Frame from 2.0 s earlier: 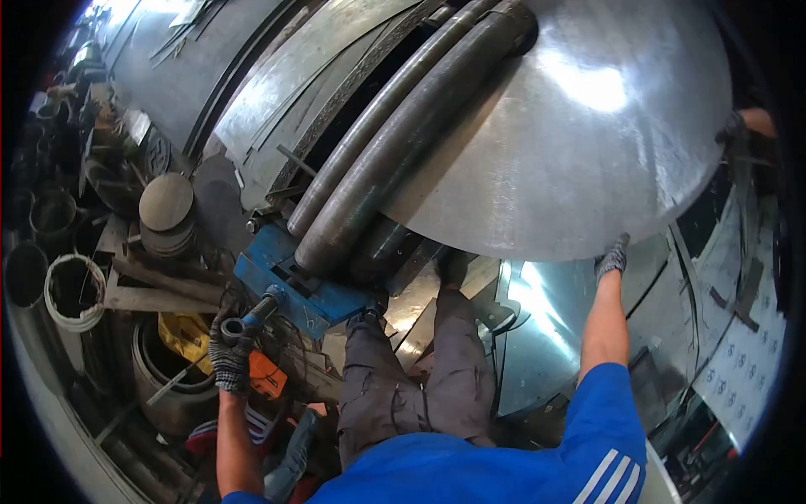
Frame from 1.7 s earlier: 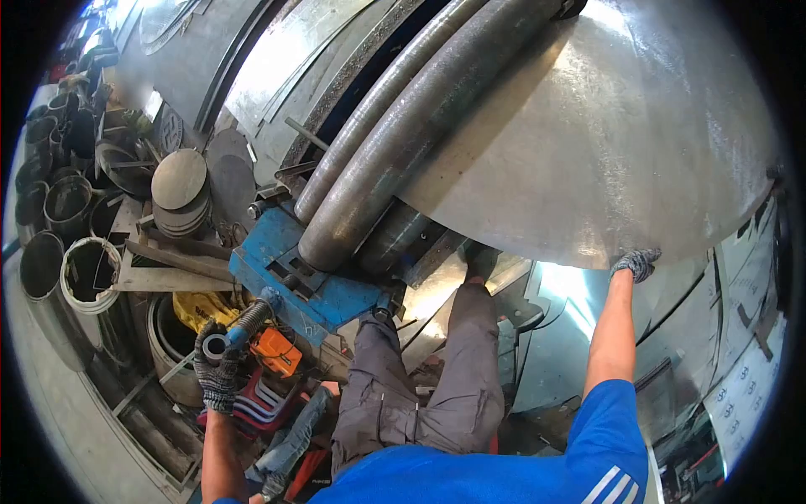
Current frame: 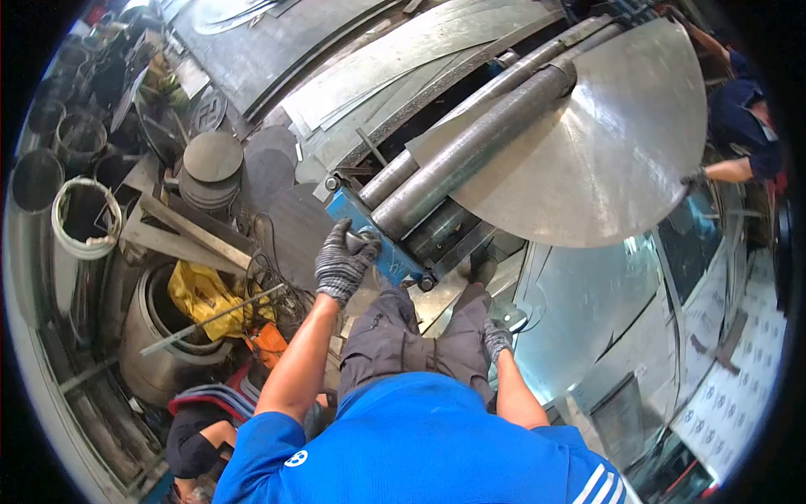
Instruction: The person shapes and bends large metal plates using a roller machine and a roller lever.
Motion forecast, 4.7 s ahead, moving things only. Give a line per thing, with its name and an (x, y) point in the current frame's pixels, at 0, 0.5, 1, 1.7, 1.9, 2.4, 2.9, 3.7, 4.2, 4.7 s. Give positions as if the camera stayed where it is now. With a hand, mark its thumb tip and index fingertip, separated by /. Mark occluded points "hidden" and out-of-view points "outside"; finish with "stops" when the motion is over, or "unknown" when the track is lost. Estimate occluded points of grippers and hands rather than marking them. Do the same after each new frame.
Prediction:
long steel lever bar: (214, 318) (214, 318) (214, 318) (214, 318) (214, 318) (214, 318) (214, 318) (214, 318) (214, 318) (199, 325)
left hand: (375, 248)/(350, 224) (372, 249)/(347, 217) (335, 282)/(315, 261) (305, 323)/(301, 315) (291, 310)/(289, 302) (223, 268)/(226, 266) (226, 238)/(230, 240) (228, 335)/(234, 335) (168, 352)/(177, 355) (161, 350)/(149, 349)
right hand: (486, 318)/(487, 323) (476, 320)/(481, 322) (491, 345)/(488, 348) (490, 313)/(485, 313) (480, 306)/(469, 311) (408, 298)/(398, 303) (347, 221)/(368, 225) (322, 255)/(354, 233) (364, 219)/(399, 214) (378, 234)/(411, 227)

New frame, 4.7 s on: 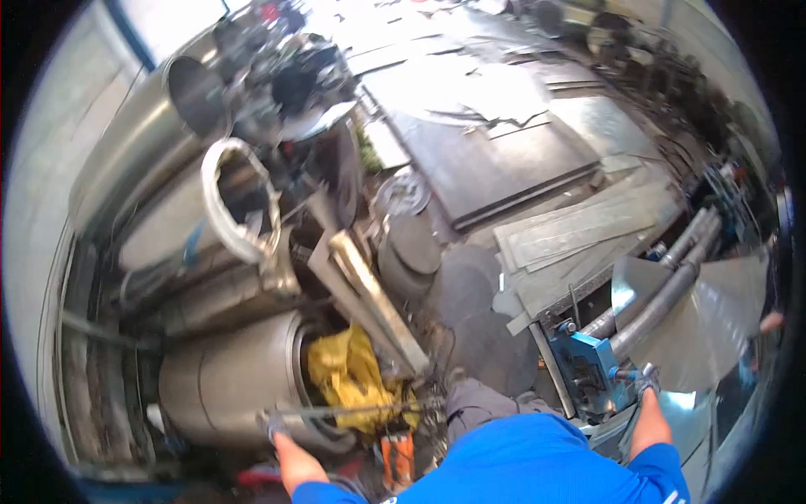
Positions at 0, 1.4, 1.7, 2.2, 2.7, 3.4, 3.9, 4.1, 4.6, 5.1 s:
long steel lever bar: (359, 411) (476, 347) (498, 329) (512, 329) (521, 334) (491, 308) (509, 311) (512, 311) (507, 308) (502, 310)
left hand: (279, 412)/(259, 403) (536, 329)/(530, 333) (557, 318)/(556, 319) (558, 329)/(554, 322) (566, 339)/(569, 336) (537, 298)/(534, 294) (557, 294)/(554, 292) (558, 298)/(557, 296) (556, 291)/(551, 292) (547, 290)/(544, 290)
right hand: (639, 368)/(653, 365) (645, 357)/(654, 362) (645, 357)/(652, 363) (648, 353)/(665, 360) (626, 361)/(626, 367) (644, 355)/(651, 369) (652, 355)/(652, 370) stops

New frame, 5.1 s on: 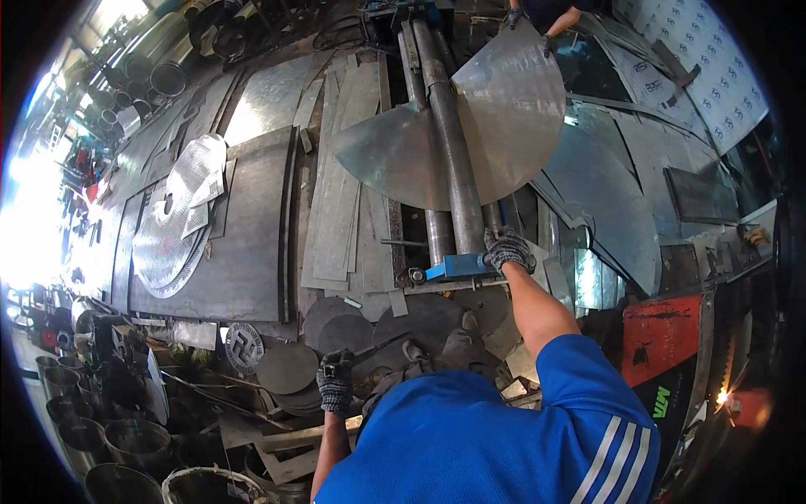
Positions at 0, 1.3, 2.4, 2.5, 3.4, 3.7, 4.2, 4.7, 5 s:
long steel lever bar: (366, 353) (370, 356) (369, 349) (371, 349) (385, 361) (384, 356) (384, 366) stops
left hand: (349, 356)/(349, 356) (354, 357)/(353, 356) (353, 351)/(352, 350) (354, 355)/(354, 347) (387, 379)/(376, 372) (387, 378)/(378, 369) (377, 397)/(369, 394) stops

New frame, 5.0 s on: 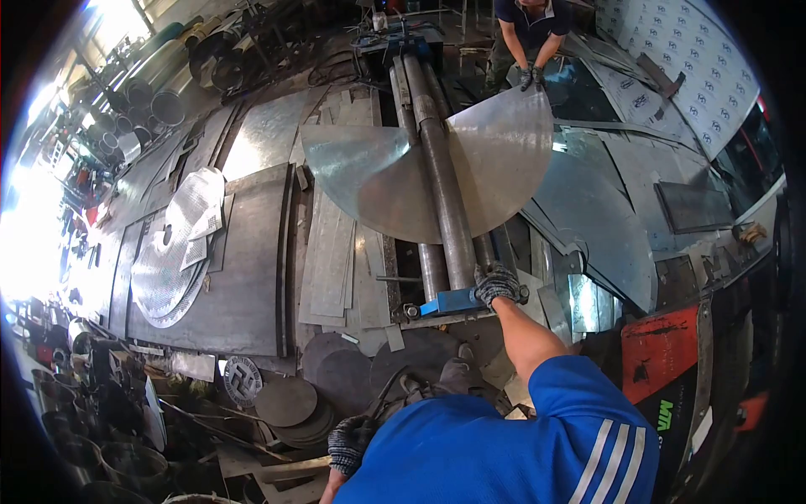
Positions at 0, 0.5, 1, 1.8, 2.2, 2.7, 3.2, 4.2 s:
long steel lever bar: (379, 399) (371, 403) (363, 397) (359, 396) (357, 393) (354, 394) (356, 389) (381, 384)
left hand: (371, 426)/(370, 422) (355, 424)/(350, 421) (348, 407)/(345, 405) (338, 401)/(336, 399) (333, 400)/(331, 396) (326, 396)/(325, 393) (329, 383)/(328, 382) (372, 390)/(373, 388)

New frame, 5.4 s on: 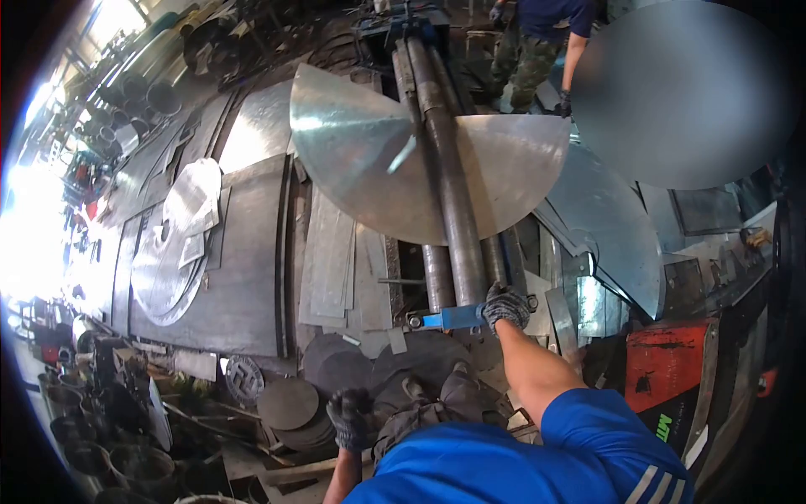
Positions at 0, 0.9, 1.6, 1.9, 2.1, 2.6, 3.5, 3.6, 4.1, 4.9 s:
long steel lever bar: (375, 392) (371, 380) (352, 387) (357, 385) (361, 383) (363, 389) (372, 382) (371, 382) (388, 384) (374, 435)
left hand: (346, 393)/(364, 397) (359, 395)/(362, 397) (321, 400)/(319, 397) (323, 394)/(324, 394) (330, 392)/(330, 395) (338, 402)/(333, 399) (353, 402)/(350, 398) (353, 401)/(350, 398) (391, 402)/(394, 405) outside
right hand: (497, 282)/(505, 299) (496, 281)/(503, 294) (498, 284)/(506, 298) (498, 284)/(504, 299) (498, 284)/(505, 299) (498, 283)/(504, 297) (497, 286)/(506, 297) (497, 286)/(506, 297) (496, 281)/(504, 294) (397, 404)/(397, 396)

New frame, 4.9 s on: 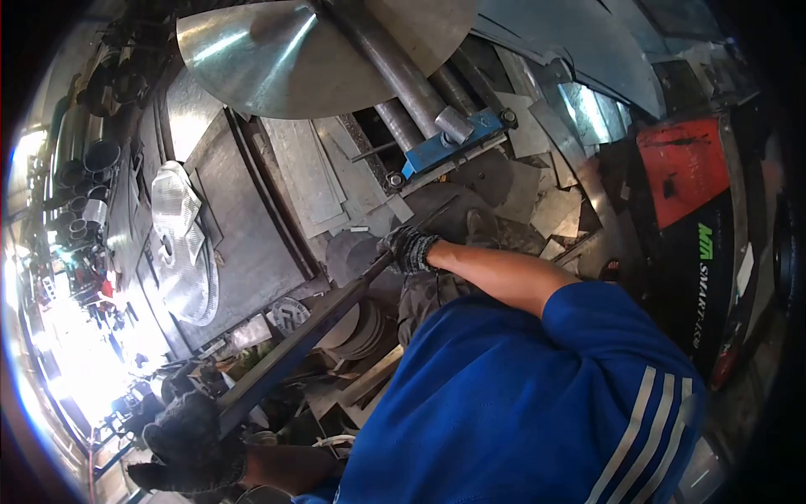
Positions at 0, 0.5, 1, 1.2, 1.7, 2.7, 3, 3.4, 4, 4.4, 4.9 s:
long steel lever bar: (343, 302) (327, 262) (391, 214) (468, 147) (575, 133) (547, 140) (576, 118) (563, 101) (326, 252) (333, 260) (346, 249)
left hand: (138, 467)/(172, 443) (165, 371)/(211, 346) (224, 316)/(164, 250) (611, 18)/outside (491, 89)/(478, 70) (460, 101)/(447, 99) (460, 101)/(449, 100) (480, 84)/(469, 69) (181, 311)/(190, 308) (241, 316)/(245, 319) (233, 325)/(247, 326)
right hand: (390, 265)/(388, 257) (389, 214)/(390, 211) (415, 184)/(414, 179) (459, 134)/(465, 124) (588, 109)/(583, 112) (553, 122)/(551, 125) (619, 74)/(613, 83) (541, 103)/(539, 102) (392, 228)/(391, 225) (394, 221)/(395, 215) (411, 208)/(415, 203)

